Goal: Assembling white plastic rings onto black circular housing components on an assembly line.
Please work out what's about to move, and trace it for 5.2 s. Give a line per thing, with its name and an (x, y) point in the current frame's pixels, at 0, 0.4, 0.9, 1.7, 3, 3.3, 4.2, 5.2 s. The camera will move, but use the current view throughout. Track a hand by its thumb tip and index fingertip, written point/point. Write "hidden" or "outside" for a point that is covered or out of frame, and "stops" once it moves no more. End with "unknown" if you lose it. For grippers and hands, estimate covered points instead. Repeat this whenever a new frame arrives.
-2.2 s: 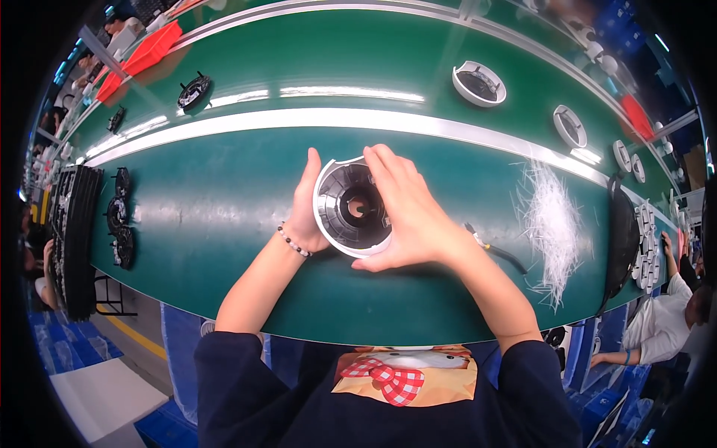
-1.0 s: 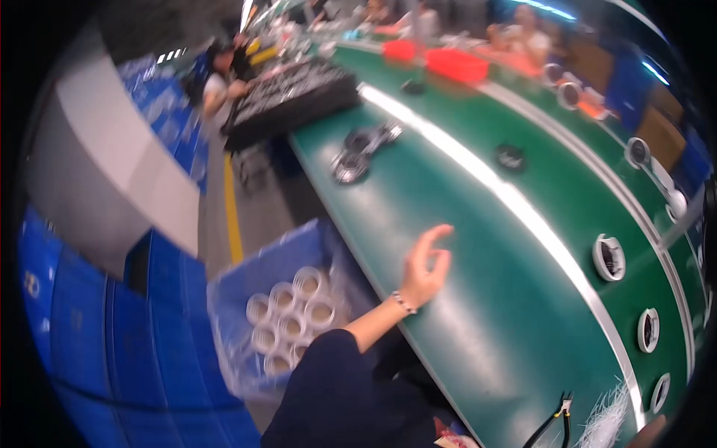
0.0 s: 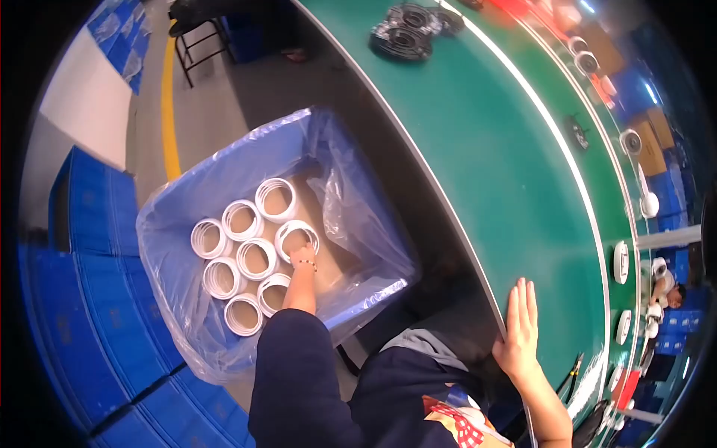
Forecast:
stack of white rings: (297, 241) (326, 252) (571, 278) (611, 389) (618, 377) stops
stack of white rings: (276, 199) (276, 199) (276, 199) (276, 199) (276, 199) (257, 196) hidden (590, 411)
left hand: (307, 262)/(304, 248) (311, 256)/(304, 243) (587, 287)/(594, 234) (613, 375)/(611, 378) (249, 230)/(244, 215) (290, 180)/(293, 169) (616, 282)/(621, 269) (602, 402)/(601, 394)
right hand: (508, 327)/(515, 285) (475, 300)/(486, 270) (586, 379)/(617, 343) (591, 412)/(587, 406) (509, 331)/(537, 273) (477, 303)/(497, 220) (569, 314)/(614, 247) (594, 425)/(588, 422)

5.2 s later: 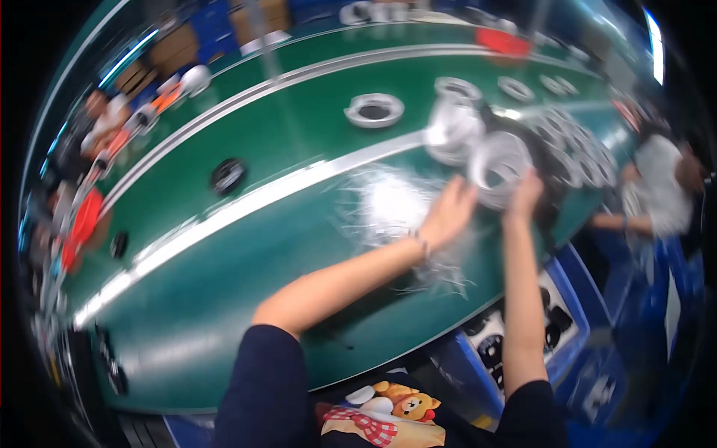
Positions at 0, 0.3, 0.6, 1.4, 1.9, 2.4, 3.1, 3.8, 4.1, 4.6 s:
stack of white rings: (500, 169) (492, 153) stops
stack of white rings: hidden hidden hidden outside outside (143, 414) (516, 222) (518, 216) (518, 213) (520, 207)
black circular housing: (227, 176) (227, 176) (228, 178) (123, 322) stops
left hand: (461, 191)/(454, 180) (176, 367)/(159, 346) outside (292, 445)/outside (261, 350)/(258, 334) (206, 380)/(222, 340) (481, 246)/(462, 206) outside (286, 447)/outside outside
right hand: (523, 166)/(518, 172) (330, 234)/(346, 166) (225, 204)/(215, 177) (178, 397)/(136, 375) (194, 418)/(160, 398) outside/(149, 387) (526, 232)/(554, 231) (188, 388)/(158, 390) (178, 384)/(152, 387) (184, 408)/(161, 394)

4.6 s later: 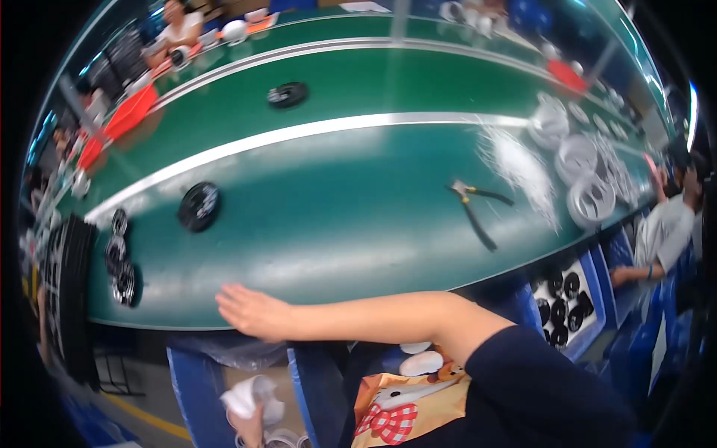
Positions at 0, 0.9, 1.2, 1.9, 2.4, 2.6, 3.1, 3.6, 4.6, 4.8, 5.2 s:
stack of white rings: (253, 400) (454, 128) stops
black circular housing: (287, 94) (287, 94) (287, 94) (326, 93) (302, 140) (305, 139) (334, 141) (335, 131) (337, 140) (336, 145) (356, 117)
white plastic ring: hidden hidden hidden (425, 141) (374, 197) (373, 179) (339, 144) (362, 154) (337, 154) (335, 157) (351, 126)
left hand: (260, 403)/(239, 392) (438, 142)/(429, 140) (413, 126)/(399, 132) (311, 103)/(301, 97) (303, 169)/(286, 158) (307, 169)/(290, 157) (297, 153)/(334, 158) (309, 163)/(338, 154) (289, 160)/(341, 153) (289, 160)/(342, 158) (323, 145)/(347, 141)
right hand: (256, 327)/(229, 307) (483, 109)/(481, 104) (474, 121)/(479, 104) (430, 109)/(434, 102) (375, 233)/(365, 162) (374, 208)/(378, 144) (348, 186)/(348, 106) (362, 162)/(376, 135) (327, 210)/(360, 135) (331, 212)/(352, 134) (336, 192)/(361, 119)

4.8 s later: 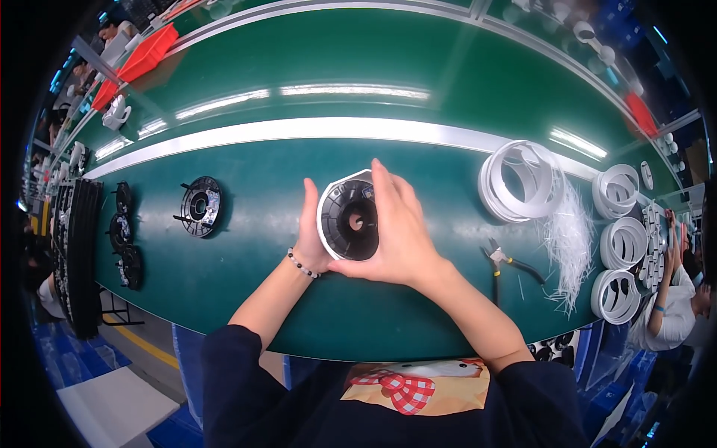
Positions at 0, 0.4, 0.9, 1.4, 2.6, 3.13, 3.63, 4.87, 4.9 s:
black circular housing: (201, 206) (201, 206) (201, 206) (202, 208) (328, 213) (333, 213) (345, 205) (350, 187) (351, 187)
black circular housing: (355, 220) (406, 194) (460, 77) (574, 129) stops
white plastic ring: (354, 216) (389, 191) (467, 74) (574, 129) stops
white plastic ring: hidden hidden (522, 180) (411, 241) (342, 201) (368, 191) (392, 170) (348, 182) (349, 182)
left hand: (303, 176)/(370, 180) (347, 170)/(382, 158) (387, 65)/(398, 70) (199, 167)/(188, 153) (280, 180)/(337, 170) (295, 172)/(343, 163) (310, 167)/(358, 161) (289, 153)/(359, 142) (291, 152)/(361, 142)
right hand: (343, 257)/(387, 163) (354, 233)/(403, 144) (555, 178)/(563, 164) (447, 204)/(454, 207) (327, 245)/(380, 149) (343, 233)/(364, 149) (371, 197)/(393, 129) (332, 225)/(385, 125) (334, 226)/(385, 127)

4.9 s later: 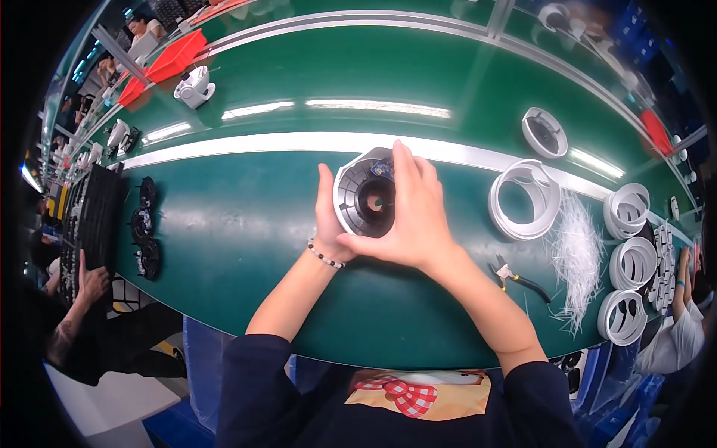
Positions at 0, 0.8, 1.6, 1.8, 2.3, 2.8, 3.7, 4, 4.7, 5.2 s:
black circular housing: (371, 199) (418, 185) (442, 100) stops
black circular housing: (149, 259) (149, 259) (149, 259) (157, 252) (166, 254) (367, 187) (360, 192) (358, 193) (340, 205) (325, 218)
white plastic ring: (370, 195) (418, 186) (442, 100) stops
white plastic ring: hidden hidden hidden (543, 197) (546, 190) (396, 267) (421, 257) (412, 261) (344, 203) (334, 217)
left hand: (316, 163)/(382, 157) (369, 164)/(410, 152) (145, 208)/(137, 202) (141, 257)/(128, 263) (165, 265)/(159, 256) (359, 212)/(346, 191) unknown
right hand: (353, 234)/(405, 144) (372, 222)/(437, 145) (565, 208)/(571, 213) (575, 195)/(579, 200) (581, 183)/(581, 175) (384, 226)/(384, 226) (434, 232)/(449, 208) (401, 298)/(420, 208) (322, 240)/(387, 160) (311, 251)/(376, 176)

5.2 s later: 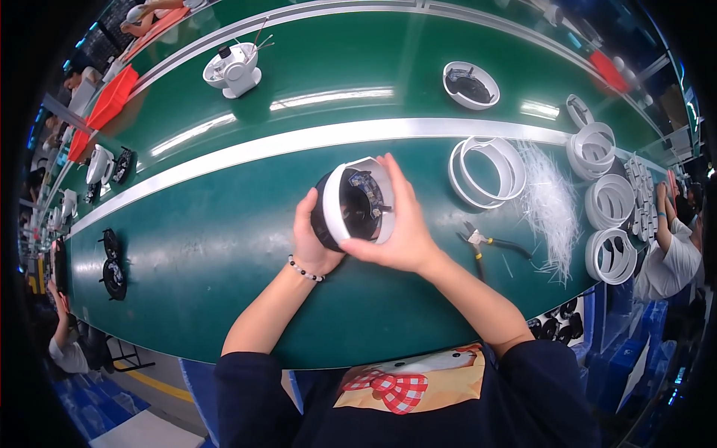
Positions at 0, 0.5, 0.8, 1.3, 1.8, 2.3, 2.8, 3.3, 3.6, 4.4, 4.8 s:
black circular housing: (347, 208) (332, 213) (318, 217) (292, 215) (274, 221) (207, 122) (195, 123) stops
white plastic ring: (358, 205) (334, 209) (320, 215) (292, 213) (275, 218) (210, 121) (195, 123) stops
black and yellow cutting pliers: (483, 245) (483, 245) (483, 245) (483, 245) (483, 245) (430, 275) (423, 278) (276, 43) (282, 46) outside (195, 61)
left hand: (311, 185)/(354, 174) (274, 182)/(344, 175) (274, 182)/(337, 179) (270, 206)/(317, 182) (256, 203)/(303, 181) (194, 119)/(205, 115) (217, 42)/(217, 25) (265, 36)/(266, 34) (269, 37)/(270, 34) (339, 181)/(349, 124) (136, 137)/(134, 133)
right hand: (348, 243)/(395, 157) (324, 255)/(365, 155) (320, 266)/(351, 158) (289, 258)/(338, 161) (274, 259)/(313, 158) (405, 334)/(449, 270) (442, 316)/(443, 271) (284, 64)/(303, 38) (285, 67)/(302, 46) unknown

